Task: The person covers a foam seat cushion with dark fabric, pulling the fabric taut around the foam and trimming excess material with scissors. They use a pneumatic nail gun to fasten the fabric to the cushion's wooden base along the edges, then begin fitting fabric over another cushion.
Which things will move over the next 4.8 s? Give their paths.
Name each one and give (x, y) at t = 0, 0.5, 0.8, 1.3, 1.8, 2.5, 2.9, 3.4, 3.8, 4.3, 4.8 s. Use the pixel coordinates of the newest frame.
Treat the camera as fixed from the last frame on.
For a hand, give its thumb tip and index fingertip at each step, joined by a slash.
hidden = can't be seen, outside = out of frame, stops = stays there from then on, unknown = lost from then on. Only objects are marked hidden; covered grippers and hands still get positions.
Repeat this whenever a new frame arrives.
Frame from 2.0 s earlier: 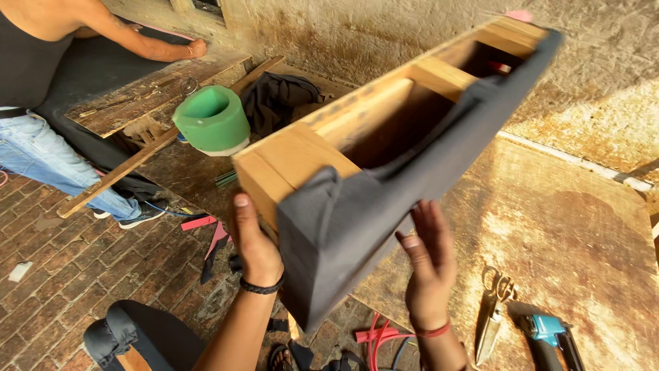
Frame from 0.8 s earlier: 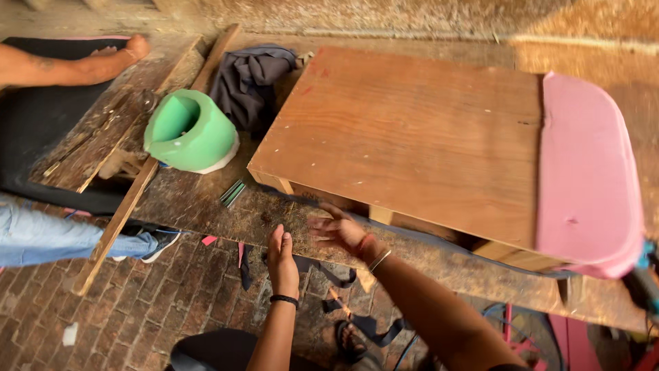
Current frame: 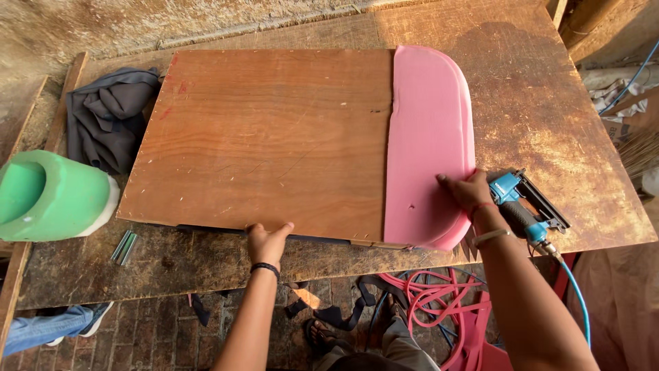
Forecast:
wooden panel with pink foam end: (304, 144) (277, 178) (283, 177) (286, 180) (280, 193) (309, 171) (286, 173) stops
dark gray fabric cover: (111, 117) (111, 117) (111, 117) (111, 117) (111, 117) (111, 117) (111, 117) (111, 117) (111, 117) (111, 117) (93, 101)
left hand: (289, 223)/(268, 227) (201, 214)/(166, 203) (273, 270)/(224, 271) (245, 302)/(212, 294) (196, 276)/(173, 258) (212, 290)/(196, 295) (225, 271)/(190, 264) (225, 271)/(203, 261) (165, 243)/(148, 234) (202, 174)/(196, 163) (160, 92)/(151, 70)
right hand: (439, 177)/(464, 176) (386, 266)/(385, 262) (378, 143)/(396, 117) (402, 182)/(413, 182) (400, 224)/(414, 242) (407, 223)/(422, 211) (350, 250)/(349, 217) (266, 267)/(269, 224) (231, 221)/(239, 183) (205, 190)/(221, 160) (199, 197)/(215, 175)

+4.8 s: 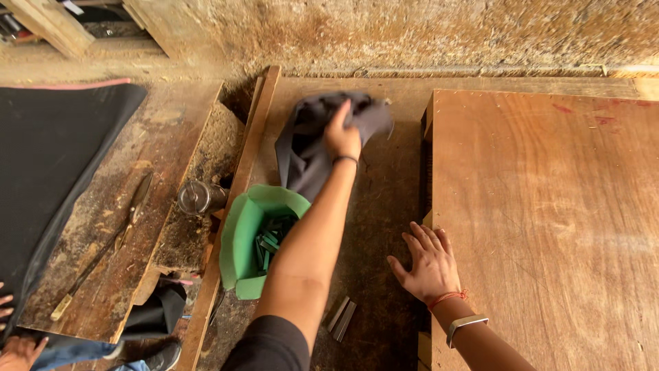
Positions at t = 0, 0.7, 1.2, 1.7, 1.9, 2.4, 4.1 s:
dark gray fabric cover: (324, 134) (601, 139) outside outside outside outside outside
left hand: (349, 121)/(350, 97) outside unknown
right hand: (392, 257)/(408, 231) (441, 178)/(480, 152) outside unknown

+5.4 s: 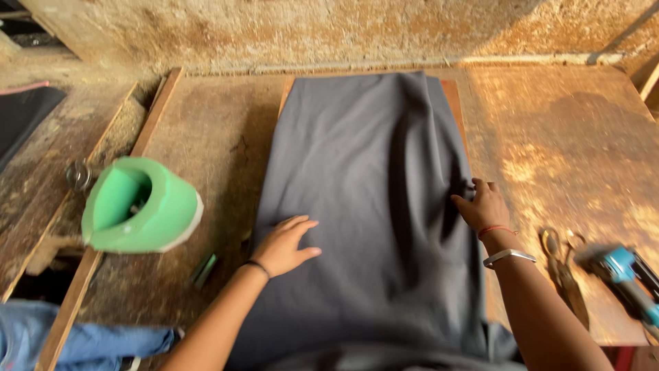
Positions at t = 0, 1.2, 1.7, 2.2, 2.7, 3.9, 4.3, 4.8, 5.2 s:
dark gray fabric cover: (366, 222) (381, 182) (375, 208) (363, 215) (361, 232) (357, 261) (354, 255) (342, 251) (342, 248)
left hand: (313, 248)/(311, 223) (278, 94)/(262, 90) (250, 243)/(242, 244) (222, 282)/(212, 283) (334, 354)/(335, 330) outside/(415, 346) (422, 344)/(413, 333) (422, 348)/(402, 333) (414, 344)/(398, 333)
right hand: (452, 197)/(475, 180) (476, 90)/(503, 82) (478, 258)/(505, 245) (487, 261)/(498, 260) (470, 335)/(474, 325) (451, 286)/(443, 256) (440, 267)/(425, 266) (440, 271)/(434, 273) (438, 279)/(436, 285)

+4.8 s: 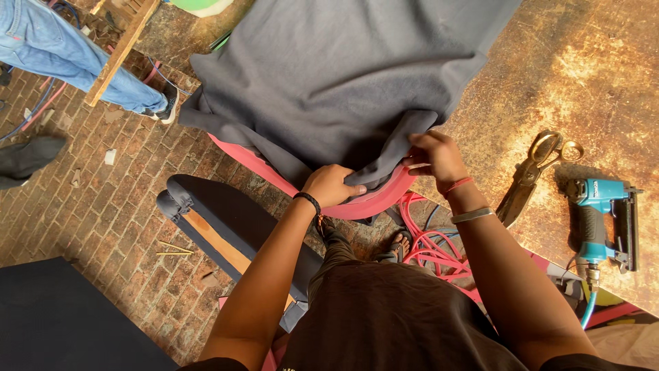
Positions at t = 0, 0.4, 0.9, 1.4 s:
left hand: (364, 191)/(358, 179) (360, 187)/(355, 178) (344, 171)/(346, 162) (361, 185)/(352, 179)
right hand: (416, 139)/(412, 142) (411, 147)/(408, 154) (398, 131)/(425, 121) (421, 138)/(437, 122)

